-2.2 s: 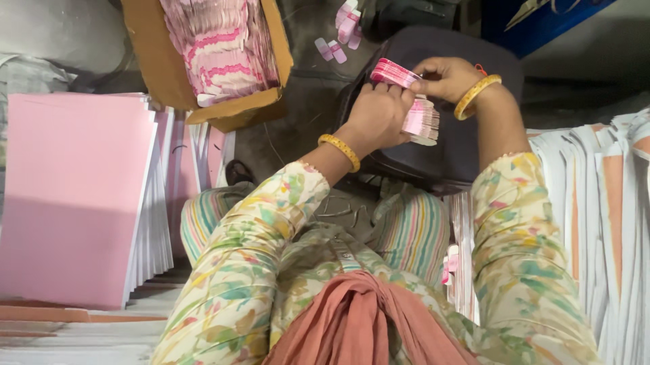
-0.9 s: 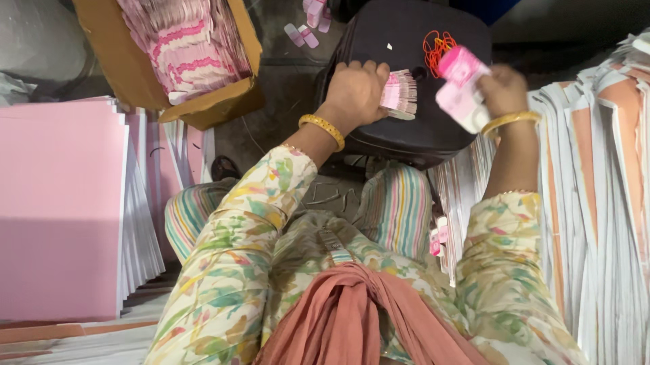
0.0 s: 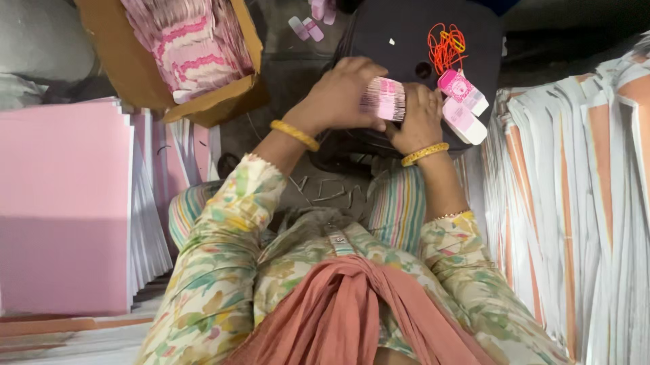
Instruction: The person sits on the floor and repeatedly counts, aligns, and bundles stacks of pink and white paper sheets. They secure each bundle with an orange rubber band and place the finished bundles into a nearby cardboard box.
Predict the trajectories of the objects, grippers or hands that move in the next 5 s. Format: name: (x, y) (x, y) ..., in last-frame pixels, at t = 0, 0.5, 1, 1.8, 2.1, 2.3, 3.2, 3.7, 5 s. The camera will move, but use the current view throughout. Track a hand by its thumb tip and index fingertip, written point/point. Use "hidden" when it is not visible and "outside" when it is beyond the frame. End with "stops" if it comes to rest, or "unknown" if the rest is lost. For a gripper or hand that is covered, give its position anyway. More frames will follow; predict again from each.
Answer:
thick stack of pink and white paper cartons: (382, 98) (378, 98) (376, 96) (347, 72) (346, 72) (344, 71) (381, 103) (367, 92) (339, 143)
orange rubber band: hidden hidden hidden hidden hidden hidden hidden (375, 32) (285, 133)
left hand: (376, 129)/(379, 74) (370, 81)/(369, 70) (367, 66)/(361, 69) (449, 44)/(452, 39) (447, 47)/(447, 43) (445, 42)/(448, 37) (441, 38)/(444, 31) (357, 39)/(352, 31) (292, 147)/(283, 128)
right hand: (383, 125)/(403, 86) (363, 118)/(396, 81) (355, 119)/(389, 71) (364, 115)/(381, 91) (366, 113)/(381, 90) (364, 116)/(379, 100) (364, 118)/(384, 90) (361, 116)/(387, 86) (335, 160)/(335, 141)

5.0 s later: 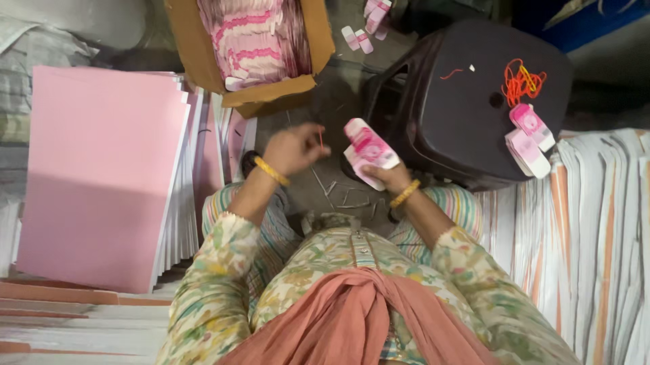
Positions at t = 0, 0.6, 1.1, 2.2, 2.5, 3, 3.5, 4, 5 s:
thick stack of pink and white paper cartons: (370, 153) (344, 178) (350, 185) (438, 217) (413, 196) (414, 191) (437, 212) (426, 202) (445, 223)
orange rubber band: (321, 137) hidden hidden hidden hidden hidden hidden hidden (398, 203)
left hand: (326, 151)/(319, 132) (338, 178)/(335, 150) (345, 195)/(344, 164) (426, 227)/(447, 197) (431, 234)/(457, 199) (430, 232)/(454, 208) (425, 212)/(452, 186) (375, 204)/(398, 166) (369, 180)/(379, 186)
right hand: (364, 170)/(366, 150) (347, 203)/(349, 179) (352, 205)/(352, 184) (421, 224)/(440, 199) (422, 211)/(439, 189) (423, 188)/(439, 170) (412, 211)/(455, 192) (408, 224)/(443, 209) (410, 232)/(431, 213)

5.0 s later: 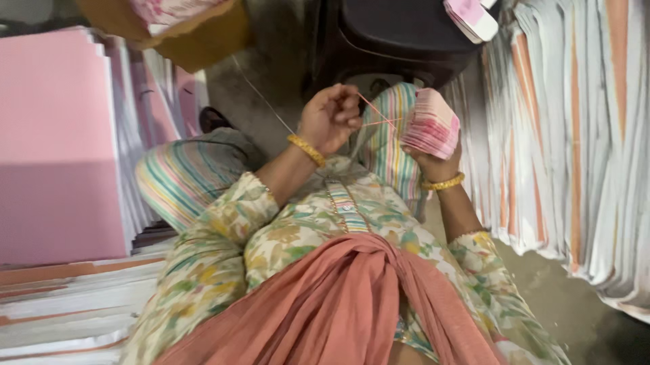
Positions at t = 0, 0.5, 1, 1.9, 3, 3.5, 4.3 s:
thick stack of pink and white paper cartons: (432, 125) (426, 121) (430, 131) (398, 143) (409, 145) (397, 148) (408, 140)
orange rubber band: (378, 115) (391, 78) (401, 133) (374, 130) (383, 141) (368, 139) (381, 138)
left hand: (342, 95)/(353, 99) (400, 83)/(392, 53) (404, 165)/(416, 90) (383, 160)/(393, 97) (387, 155)/(395, 131) (369, 170)/(379, 114) (387, 169)/(392, 100)
right hand: (397, 144)/(415, 118) (397, 147)/(415, 112) (407, 152)/(416, 122) (411, 142)/(415, 126) (394, 160)/(425, 124) (394, 161)/(406, 130) (399, 157)/(418, 126)

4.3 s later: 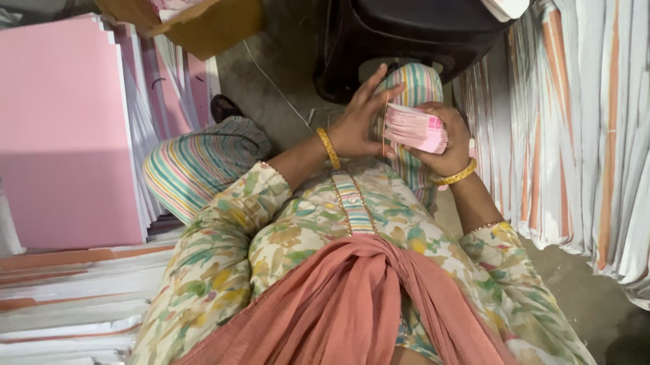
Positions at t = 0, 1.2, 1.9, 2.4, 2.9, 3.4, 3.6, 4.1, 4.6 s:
thick stack of pink and white paper cartons: (414, 129) (377, 120) (402, 149) (402, 157) (395, 156) (455, 122) (452, 117) (413, 122) (487, 116)
orange rubber band: (386, 127) hidden (401, 139) (402, 151) (390, 145) hidden hidden hidden hidden
left hand: (393, 160)/(398, 86) (407, 138)/(417, 108) (359, 163)/(371, 121) (380, 160)/(377, 155) (364, 149)/(362, 144) (372, 122)/(377, 101) (382, 118)/(379, 65) (412, 148)/(411, 85) (304, 93)/(310, 84)
right hand: (406, 146)/(425, 114) (405, 141)/(416, 110) (419, 141)/(430, 124) (415, 144)/(423, 127) (414, 142)/(419, 129) (428, 148)/(439, 125) (428, 152)/(436, 122) (403, 132)/(443, 95) (466, 144)/(481, 119)

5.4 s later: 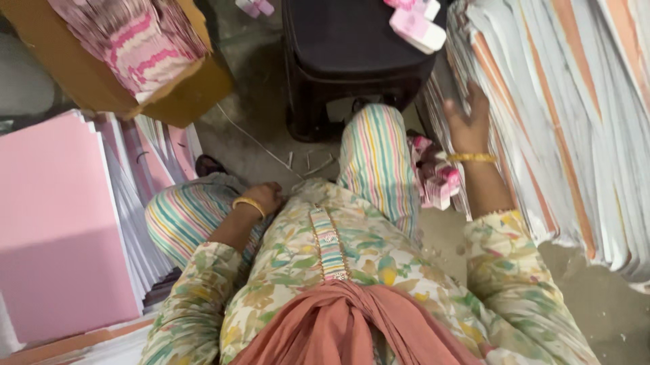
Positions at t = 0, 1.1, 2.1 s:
thin stack of pink and white paper cartons: (415, 22) (390, 30) (188, 128)
left hand: (282, 196)/(279, 187) (296, 197)/(292, 184) (225, 106)/(227, 105)
right hand: (443, 99)/(473, 78) (405, 45)/outside (262, 146)/(239, 78)

